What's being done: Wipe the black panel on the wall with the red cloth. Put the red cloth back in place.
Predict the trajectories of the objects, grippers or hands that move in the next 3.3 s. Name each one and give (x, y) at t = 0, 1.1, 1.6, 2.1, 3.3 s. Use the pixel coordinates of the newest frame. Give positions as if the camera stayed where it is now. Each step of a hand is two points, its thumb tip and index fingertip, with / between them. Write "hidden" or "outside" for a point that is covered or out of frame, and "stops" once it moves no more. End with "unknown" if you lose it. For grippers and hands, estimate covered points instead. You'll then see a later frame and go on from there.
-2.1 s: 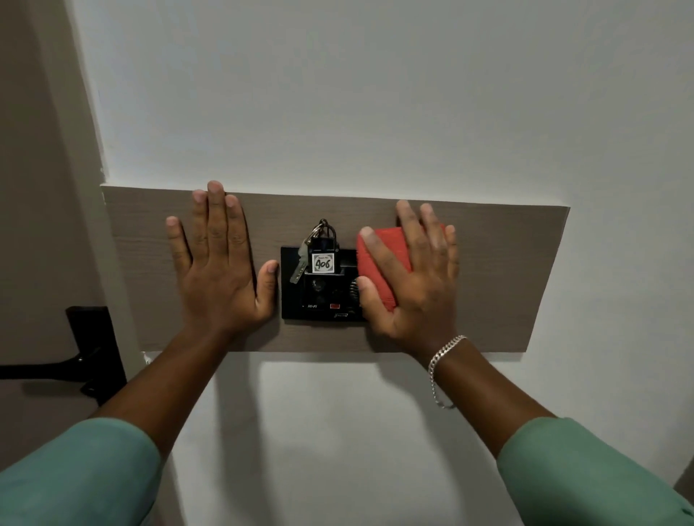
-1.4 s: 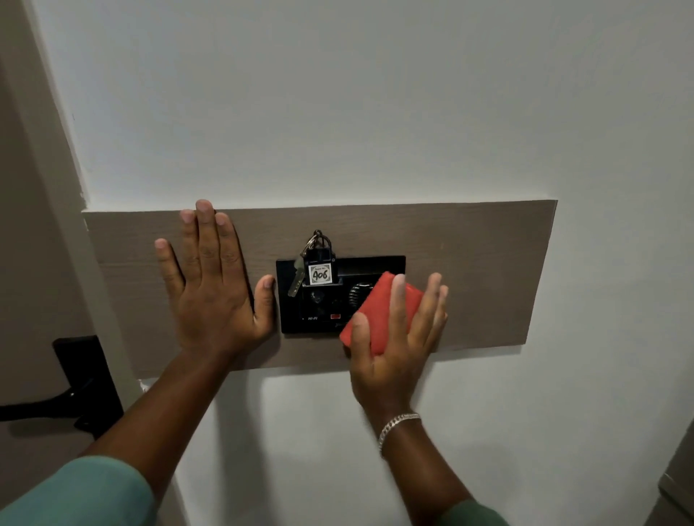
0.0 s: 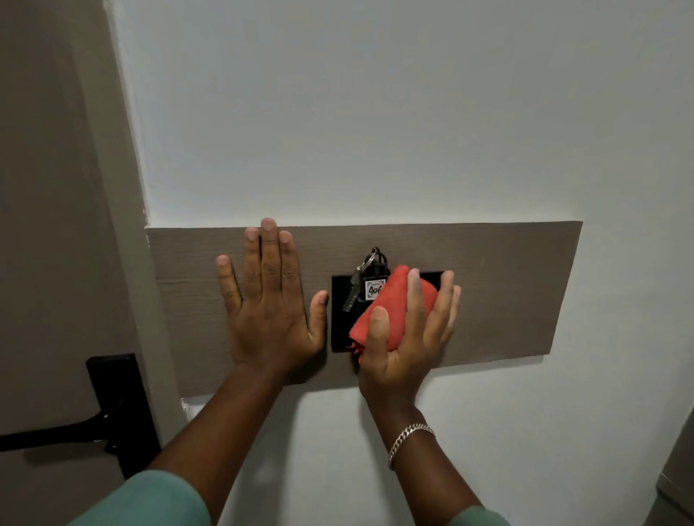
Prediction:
red cloth: (393, 309) (427, 305) (437, 338) (577, 415) outside
left hand: (318, 284)/(276, 229) (313, 288)/(283, 227) (437, 327)/(444, 340) (570, 400)/(574, 406) outside/(668, 489)
right hand: (383, 305)/(414, 271) (413, 317)/(415, 269) (433, 347)/(449, 292) (622, 419)/(597, 410) outside

